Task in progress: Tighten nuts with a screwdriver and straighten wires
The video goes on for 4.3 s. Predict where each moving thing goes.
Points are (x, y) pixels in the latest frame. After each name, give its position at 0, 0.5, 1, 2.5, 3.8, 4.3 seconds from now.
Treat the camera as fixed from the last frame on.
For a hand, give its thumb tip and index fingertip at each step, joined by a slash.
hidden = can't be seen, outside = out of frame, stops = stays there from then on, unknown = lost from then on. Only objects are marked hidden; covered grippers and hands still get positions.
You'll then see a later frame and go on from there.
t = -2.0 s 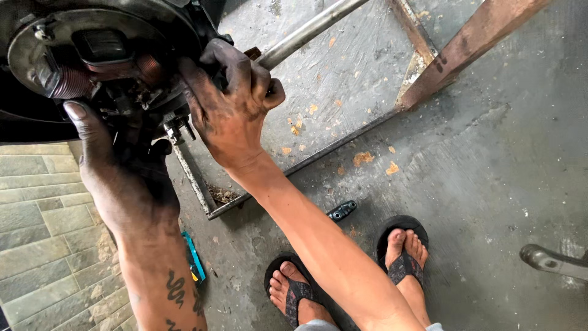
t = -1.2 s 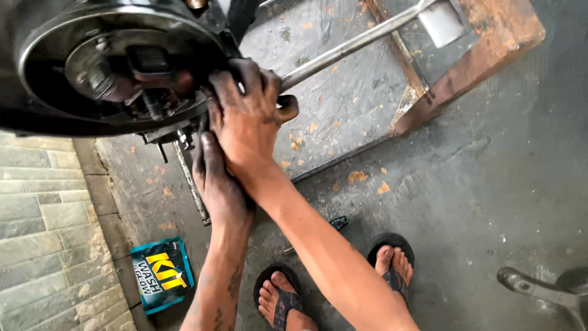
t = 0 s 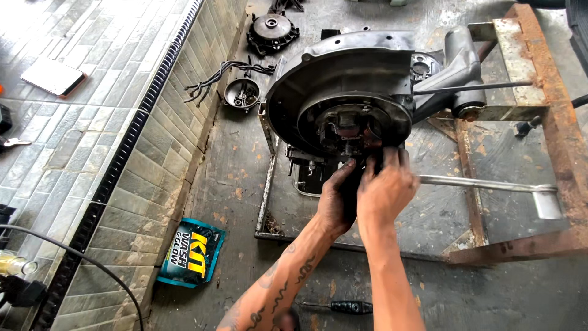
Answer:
screwdriver with black and teal handle: (338, 306) (338, 306) (338, 306) (338, 306) (352, 189) (347, 188)
right hand: (371, 159)/(383, 149) (372, 156)/(391, 142) (370, 151)/(372, 146) (414, 200)/(409, 193) (377, 216)/(391, 190) (372, 210)/(377, 194)

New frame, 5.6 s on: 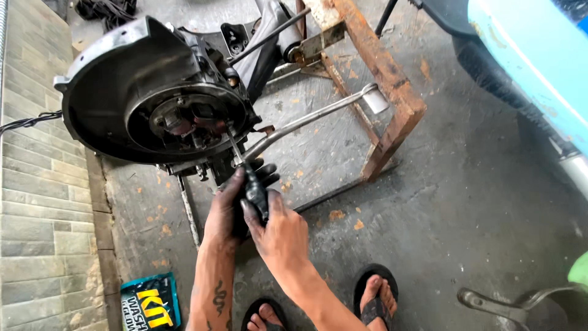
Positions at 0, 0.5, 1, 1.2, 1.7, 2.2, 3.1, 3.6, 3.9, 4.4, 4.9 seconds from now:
screwdriver with black and teal handle: (248, 173) (248, 169) (249, 171) (248, 167) (245, 173) (244, 171) (236, 175) (247, 170) (240, 175) (236, 174) (243, 169)
left hand: (242, 170)/(262, 162) (254, 173)/(258, 166) (245, 175)/(256, 171) (242, 171)/(263, 166) (240, 174)/(270, 178) (247, 174)/(258, 178) (244, 176)/(254, 176) (243, 176)/(263, 180) (243, 182)/(269, 175) (228, 174)/(259, 165) (237, 175)/(274, 175)
right hand: (245, 206)/(266, 194) (266, 191)/(268, 191) (242, 212)/(271, 184) (249, 203)/(263, 194) (264, 190)/(275, 227) (271, 197)/(269, 204) (233, 207)/(265, 206) (267, 196)/(260, 227) (268, 192)/(260, 201) (247, 223)/(264, 202) (261, 207)/(257, 230)

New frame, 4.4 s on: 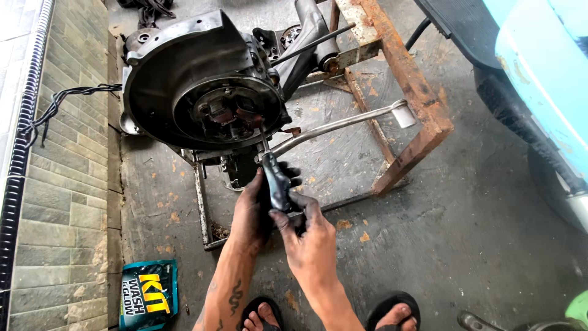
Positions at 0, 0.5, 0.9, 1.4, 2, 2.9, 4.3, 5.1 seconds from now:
screwdriver with black and teal handle: (272, 169) (278, 165) (276, 168) (281, 168) (280, 172) (280, 166) (285, 163) (277, 164)
left hand: (260, 168)/(289, 165) (270, 171)/(302, 176) (270, 173)/(299, 176) (273, 175)/(297, 177) (273, 172)/(300, 175) (285, 167)/(292, 172) (281, 163)/(291, 170) (275, 161)/(284, 169)
right hand: (274, 217)/(291, 199) (289, 204)/(279, 226) (290, 202)/(287, 214) (298, 197)/(288, 238) (280, 209)/(296, 197) (282, 191)/(288, 210) (289, 181)/(289, 210) (284, 175)/(266, 195)

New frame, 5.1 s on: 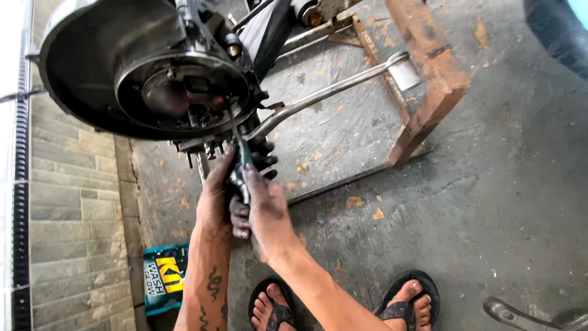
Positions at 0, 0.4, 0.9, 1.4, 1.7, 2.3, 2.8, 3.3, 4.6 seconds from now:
screwdriver with black and teal handle: (242, 154) (243, 152) (240, 154) (243, 153) (243, 156) (246, 149) (241, 152) (239, 154) (203, 143)
left hand: (239, 149)/(256, 155) (242, 138)/(257, 151) (237, 144)/(254, 161) (236, 153)/(248, 159) (240, 149)/(256, 152) (239, 155)/(247, 153) (239, 144)/(253, 149) (236, 147)/(250, 159) (188, 135)/(220, 144)
right hand: (245, 167)/(230, 190) (237, 171)/(255, 174) (237, 177)/(260, 170) (237, 174)/(246, 180) (217, 183)/(260, 172) (237, 166)/(263, 163) (229, 177)/(246, 170) (247, 173)/(248, 177) (171, 187)/(233, 171)

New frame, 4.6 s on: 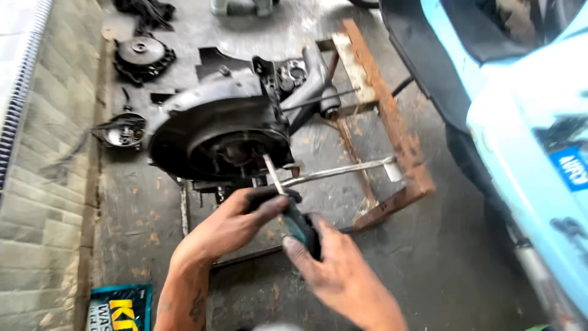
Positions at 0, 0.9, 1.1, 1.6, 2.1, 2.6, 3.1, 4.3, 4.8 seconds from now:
screwdriver with black and teal handle: (290, 206) (267, 198) (264, 207) (256, 200) (260, 195) stops
left hand: (287, 200)/(297, 208) (265, 191)/(268, 184) (262, 196)/(264, 189) (252, 201)/(246, 177) (261, 193)/(254, 170) (258, 192)/(252, 171) (259, 184)/(267, 184) (259, 180)/(255, 183) (265, 183)/(264, 187)
right hand: (285, 239)/(293, 228) (267, 238)/(281, 231) (258, 246)/(277, 235) (254, 230)/(269, 211) (257, 225)/(270, 210) (257, 226)/(272, 209) (261, 207)/(249, 214) (251, 247)/(270, 214) (252, 235)/(264, 220)

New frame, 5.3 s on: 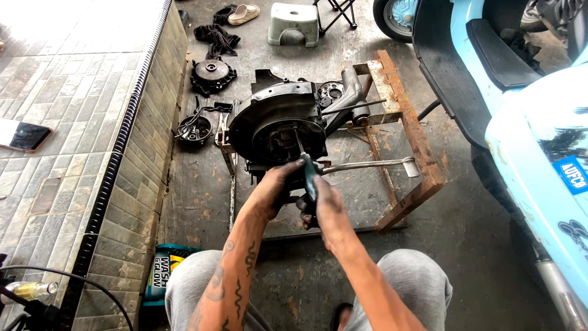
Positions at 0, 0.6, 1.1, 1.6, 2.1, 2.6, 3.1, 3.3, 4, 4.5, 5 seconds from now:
left hand: (312, 159)/(310, 166) (311, 158)/(308, 162) (306, 157)/(305, 162) (307, 150)/(308, 159) (307, 158)/(305, 165) (308, 154)/(306, 164) (305, 155)/(302, 161) (307, 153)/(308, 159) (305, 155)/(305, 164) (308, 155)/(305, 162) (300, 157)/(300, 167)
right hand: (313, 175)/(303, 186) (293, 189)/(311, 180) (298, 187)/(306, 194) (314, 172)/(302, 191) (317, 168)/(305, 189) (317, 162)/(302, 187) (293, 180)/(303, 188) (317, 162)/(310, 182) (290, 184)/(298, 176) (303, 174)/(305, 174) (306, 170)/(293, 185)

